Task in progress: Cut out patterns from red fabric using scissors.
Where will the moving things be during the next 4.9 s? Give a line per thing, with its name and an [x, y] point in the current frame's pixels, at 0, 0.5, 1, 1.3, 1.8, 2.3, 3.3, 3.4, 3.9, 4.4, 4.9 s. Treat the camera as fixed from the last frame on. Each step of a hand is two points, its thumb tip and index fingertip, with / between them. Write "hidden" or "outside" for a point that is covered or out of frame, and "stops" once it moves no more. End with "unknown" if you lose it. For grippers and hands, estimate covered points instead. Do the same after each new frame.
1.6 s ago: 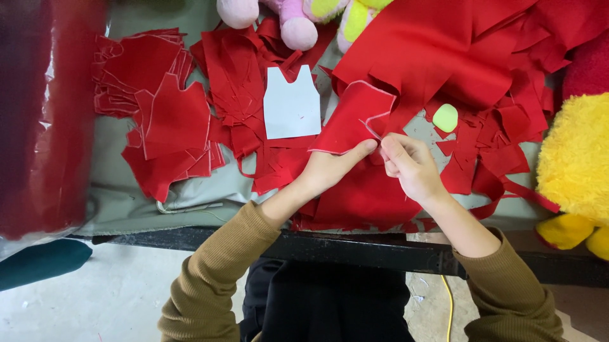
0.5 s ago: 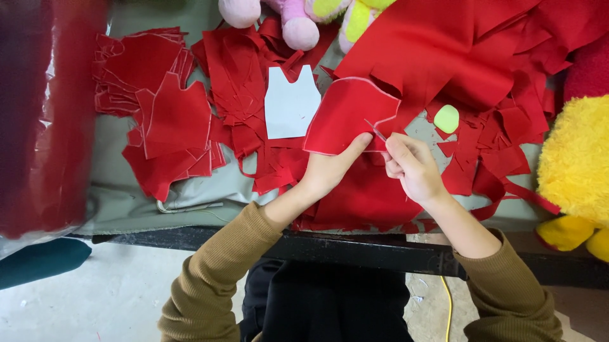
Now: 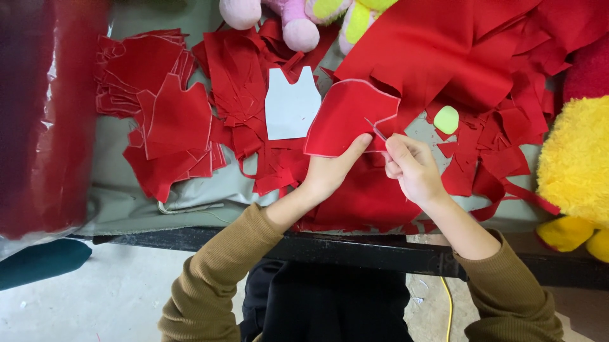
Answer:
black thread snips: [382, 136] [382, 136] [383, 135] [384, 136] [385, 134] [392, 128] [382, 137] stops
vest-shaped red fabric piece: [349, 116] [352, 118] [352, 118] [354, 119] [355, 120] [363, 116] [357, 124] [357, 124] [356, 124] [357, 128] [357, 130]
left hand: [371, 137]/[356, 118] [374, 141]/[360, 122] [373, 140]/[359, 120] [375, 141]/[360, 122] [374, 142]/[360, 122] [341, 122]/[337, 100] [367, 132]/[356, 129] [370, 132]/[358, 129] [374, 131]/[361, 132] [380, 134]/[364, 131] [388, 136]/[362, 124]
right hand: [390, 140]/[389, 163] [390, 140]/[391, 163] [390, 139]/[390, 164] [391, 140]/[389, 162] [393, 138]/[392, 164] [400, 133]/[401, 158] [389, 139]/[386, 162] [390, 140]/[389, 163] stops

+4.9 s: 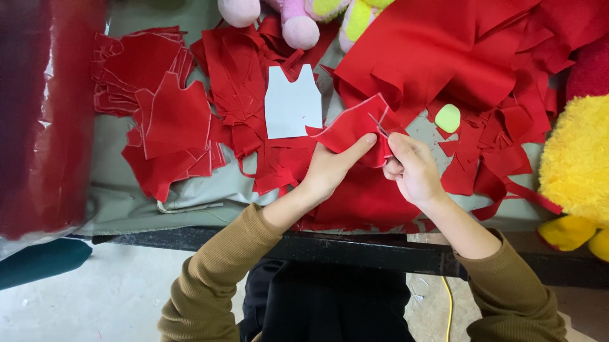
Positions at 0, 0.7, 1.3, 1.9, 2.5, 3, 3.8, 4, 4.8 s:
vest-shaped red fabric piece: [358, 128] [360, 130] [359, 129] [355, 152] [354, 153] [353, 153] [357, 152] stops
left hand: [388, 134]/[363, 122] [389, 134]/[360, 122] [367, 136]/[364, 125] [373, 133]/[372, 130] [371, 132]/[370, 133] [373, 135]/[373, 135] [375, 132]/[371, 135] stops

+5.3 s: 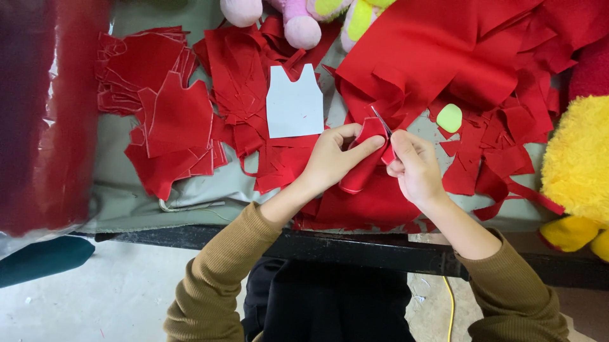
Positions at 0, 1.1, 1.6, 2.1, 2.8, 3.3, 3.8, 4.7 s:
black thread snips: [388, 131] [420, 108] [421, 114] [427, 116] [413, 119] [413, 118] [416, 125] [378, 134]
vest-shaped red fabric piece: [364, 156] [365, 134] [368, 123] [370, 125] [362, 129] [365, 121] [376, 133] [328, 96]
left hand: [381, 140]/[376, 146] [352, 110]/[360, 108] [366, 129]/[365, 114] [367, 131]/[368, 121] [352, 115]/[356, 113] [361, 125]/[368, 120] [370, 144]/[365, 138] [338, 114]/[334, 98]
right hand: [395, 134]/[396, 159] [423, 120]/[404, 130] [404, 122]/[402, 122] [407, 121]/[406, 121] [400, 126]/[398, 133] [396, 125]/[400, 129] [407, 122]/[402, 126] [386, 140]/[372, 153]

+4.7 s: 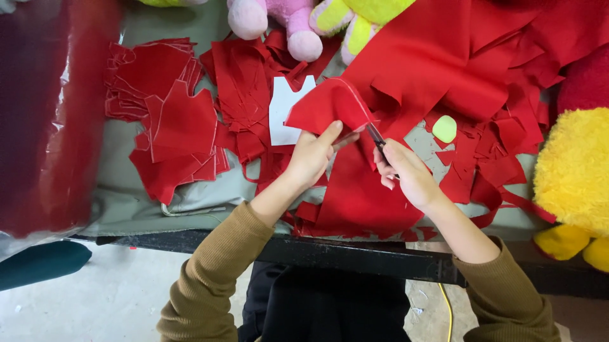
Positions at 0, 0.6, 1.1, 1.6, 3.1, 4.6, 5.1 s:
vest-shaped red fabric piece: [330, 107] [337, 113] [345, 118] [346, 118] [346, 119] [343, 118] [347, 123]
left hand: [340, 124]/[336, 109] [357, 135]/[332, 116] [362, 141]/[343, 122] [361, 138]/[341, 120] [364, 138]/[345, 120] [364, 133]/[344, 120] [370, 137]/[349, 129]
right hand: [387, 149]/[373, 163] [395, 143]/[382, 160] [396, 142]/[383, 158] [395, 142]/[386, 160] [393, 143]/[391, 163] stops

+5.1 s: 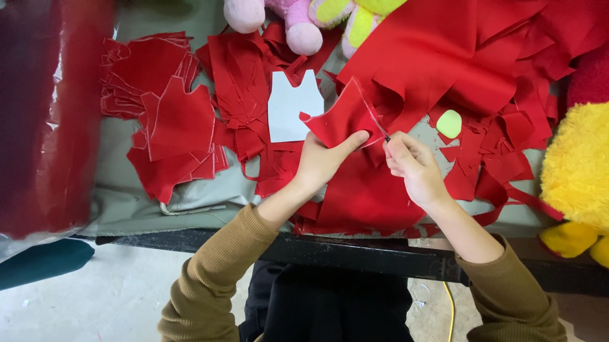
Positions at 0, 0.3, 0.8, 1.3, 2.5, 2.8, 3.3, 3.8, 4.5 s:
vest-shaped red fabric piece: [346, 117] [346, 116] [346, 117] [346, 116] [354, 124] [359, 128] [360, 131] stops
left hand: [371, 132]/[349, 123] [367, 132]/[346, 123] [369, 133]/[347, 121] [370, 132]/[349, 121] [374, 145]/[353, 130] [378, 149]/[358, 133] [378, 155]/[361, 138] [379, 154]/[357, 136] [358, 151]/[360, 106]

